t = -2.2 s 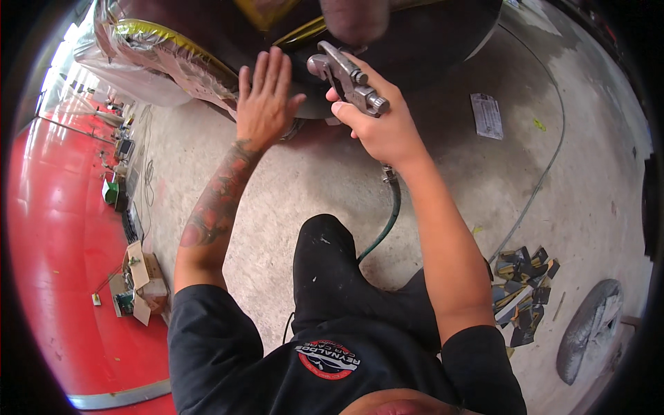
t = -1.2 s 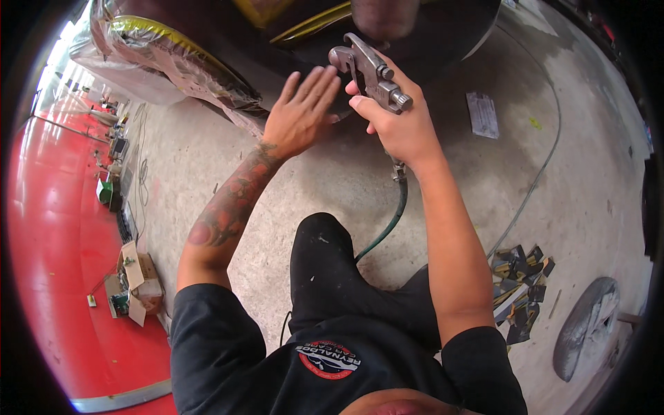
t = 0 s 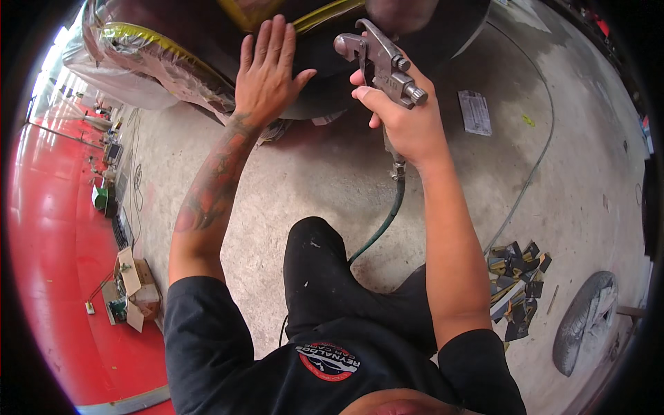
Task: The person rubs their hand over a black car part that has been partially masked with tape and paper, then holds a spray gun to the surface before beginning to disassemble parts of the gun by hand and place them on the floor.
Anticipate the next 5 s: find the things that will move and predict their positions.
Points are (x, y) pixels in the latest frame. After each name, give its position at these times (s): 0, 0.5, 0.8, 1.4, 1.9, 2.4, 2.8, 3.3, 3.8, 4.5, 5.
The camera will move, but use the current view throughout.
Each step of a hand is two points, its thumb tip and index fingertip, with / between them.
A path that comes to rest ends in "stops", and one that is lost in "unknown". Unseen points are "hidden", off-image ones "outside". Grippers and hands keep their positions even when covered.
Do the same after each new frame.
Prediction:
metal spray gun with paint cup: (383, 60) (413, 46) (422, 46) (366, 73) (359, 73) (387, 72) (416, 63) (417, 62) (417, 73) (414, 82) (429, 68)
left hand: (310, 65)/(288, 20) (395, 8)/outside outside (291, 78)/(261, 37) (313, 112)/(297, 72) (354, 112)/(356, 71) (338, 85)/(327, 43) (398, 72)/(404, 36) (306, 107)/(309, 66) (383, 100)/(388, 66) (352, 78)/(344, 37)
right hand: (364, 88)/(363, 41) (388, 70)/(394, 25) (399, 67)/(404, 21) (351, 104)/(349, 53) (345, 103)/(344, 55) (371, 99)/(373, 52) (397, 88)/(401, 44) (398, 87)/(400, 45) (399, 98)/(404, 53) (399, 107)/(403, 63) (410, 91)/(416, 48)

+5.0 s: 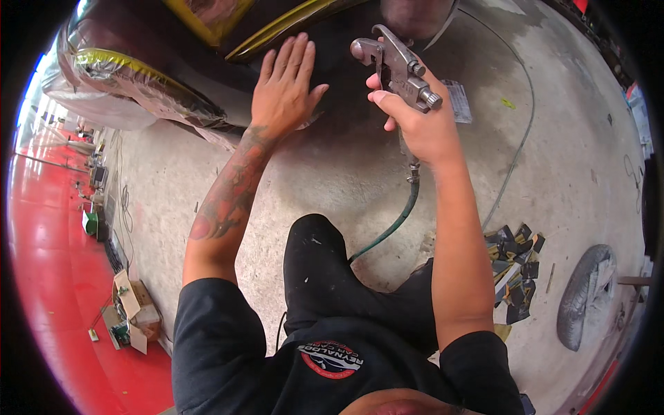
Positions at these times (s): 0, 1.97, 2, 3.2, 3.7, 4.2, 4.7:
metal spray gun with paint cup: (398, 64) (399, 44) (399, 43) (490, 42) (486, 43) (381, 46) (343, 71)
left hand: (323, 81)/(312, 40) (316, 249)/(300, 234) (322, 260)/(306, 240) outside (366, 161)/(374, 141) (343, 274)/(352, 257) (304, 178)/(320, 161)
right hand: (380, 90)/(384, 45) (380, 73)/(381, 22) (380, 73)/(380, 24) (461, 47)/(463, 23) (457, 47)/(455, 27) (367, 78)/(368, 18) (332, 105)/(329, 43)

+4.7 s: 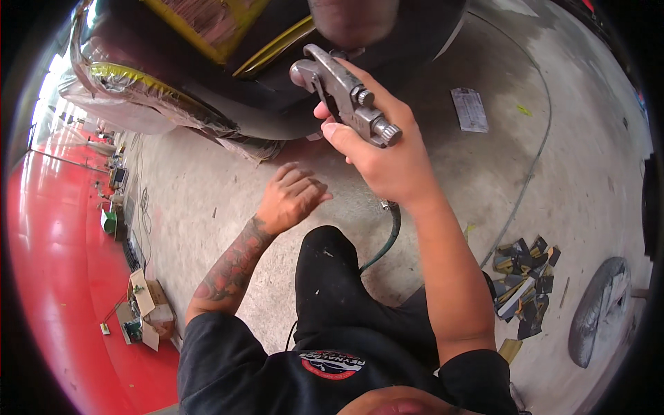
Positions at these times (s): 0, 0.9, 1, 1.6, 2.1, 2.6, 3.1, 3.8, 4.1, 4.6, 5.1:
metal spray gun with paint cup: (340, 89) (288, 95) (291, 93) (309, 80) (315, 74) (335, 67) (340, 67) (350, 41) (368, 44) (409, 19) (402, 33)
left hand: (315, 191)/(330, 174) (232, 65)/(199, 35) (244, 77)/(211, 51) (261, 39)/(208, 9) (278, 40)/outside (261, 49)/outside outside unknown
right hand: (329, 124)/(326, 61) (281, 134)/(269, 75) (281, 134)/(272, 72) (293, 121)/(289, 55) (292, 116)/(290, 52) (308, 109)/(309, 46) (311, 107)/(309, 41) (309, 89)/(313, 13) (324, 91)/(329, 12) (359, 59)/outside (364, 72)/(368, 1)

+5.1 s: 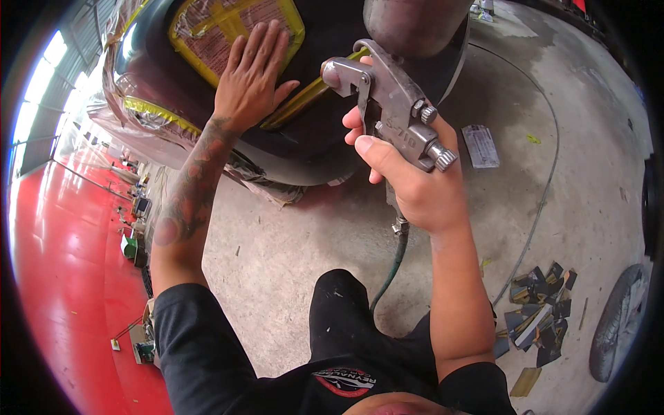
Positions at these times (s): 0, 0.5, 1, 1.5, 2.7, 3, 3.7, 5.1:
metal spray gun with paint cup: (394, 98) (360, 112) (352, 123) (339, 146) (295, 152) (304, 163) (328, 158) (317, 144)
left hand: (293, 77)/(286, 29) (276, 117)/(271, 70) (245, 84)/(207, 58) (313, 262)/(305, 254) (325, 320)/(321, 300) (322, 304)/(316, 300) (252, 133)/(221, 132) (338, 322)/(329, 295)
right hand: (366, 134)/(367, 70) (341, 155)/(335, 85) (335, 158)/(329, 99) (334, 178)/(326, 132) (293, 176)/(283, 135) (307, 184)/(293, 148) (326, 183)/(315, 142) (310, 175)/(304, 130)

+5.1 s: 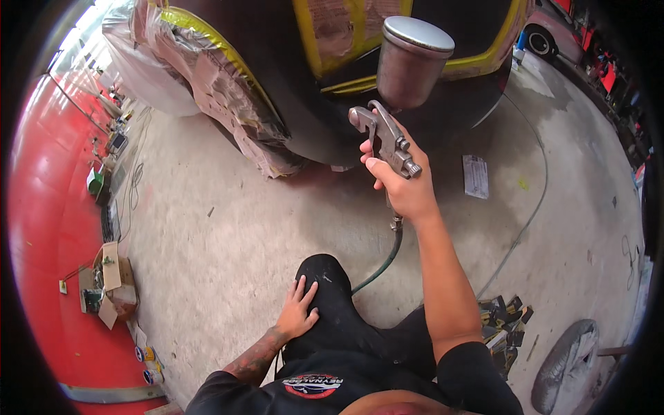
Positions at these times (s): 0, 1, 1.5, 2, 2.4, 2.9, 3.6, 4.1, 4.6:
metal spray gun with paint cup: (387, 129) outside outside outside (346, 99) (379, 183) (410, 180) (424, 176) (449, 175)
left hand: (317, 307)/(314, 278) (315, 300)/(311, 277) (311, 243)/(297, 216) outside (271, 23)/(233, 20) (329, 168)/(310, 149) (322, 188)/(316, 155) (370, 154)/(383, 120) (410, 134)/(437, 105)
right hand: (371, 155)/(375, 111) outside outside (245, 39)/(242, 15) (323, 140)/(326, 80) (369, 210)/(372, 166) (396, 201)/(406, 162) (405, 194)/(419, 156) (429, 188)/(448, 158)

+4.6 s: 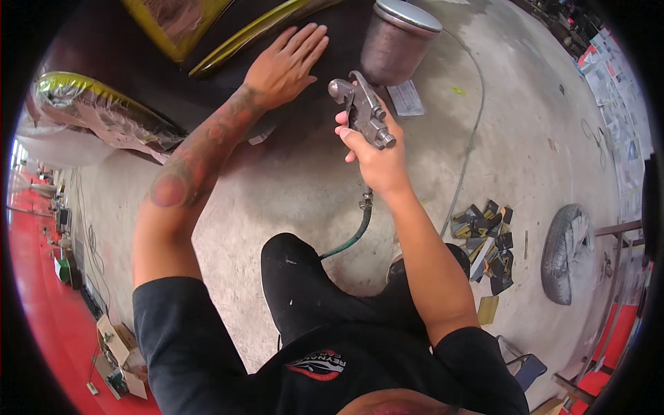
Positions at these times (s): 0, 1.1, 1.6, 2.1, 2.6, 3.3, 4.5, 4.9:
metal spray gun with paint cup: (364, 104) (274, 114) (289, 140) (305, 143) (287, 154) (297, 143) (464, 95) (505, 341)
left hand: (310, 77)/(329, 36) (219, 128)/(229, 87) unknown
right hand: (345, 126)/(357, 85) (270, 146)/(261, 96) (286, 169)/(277, 126) (299, 169)/(294, 130) (288, 182)/(278, 138) (297, 170)/(292, 129) (430, 109)/(443, 83) (433, 389)/(466, 333)

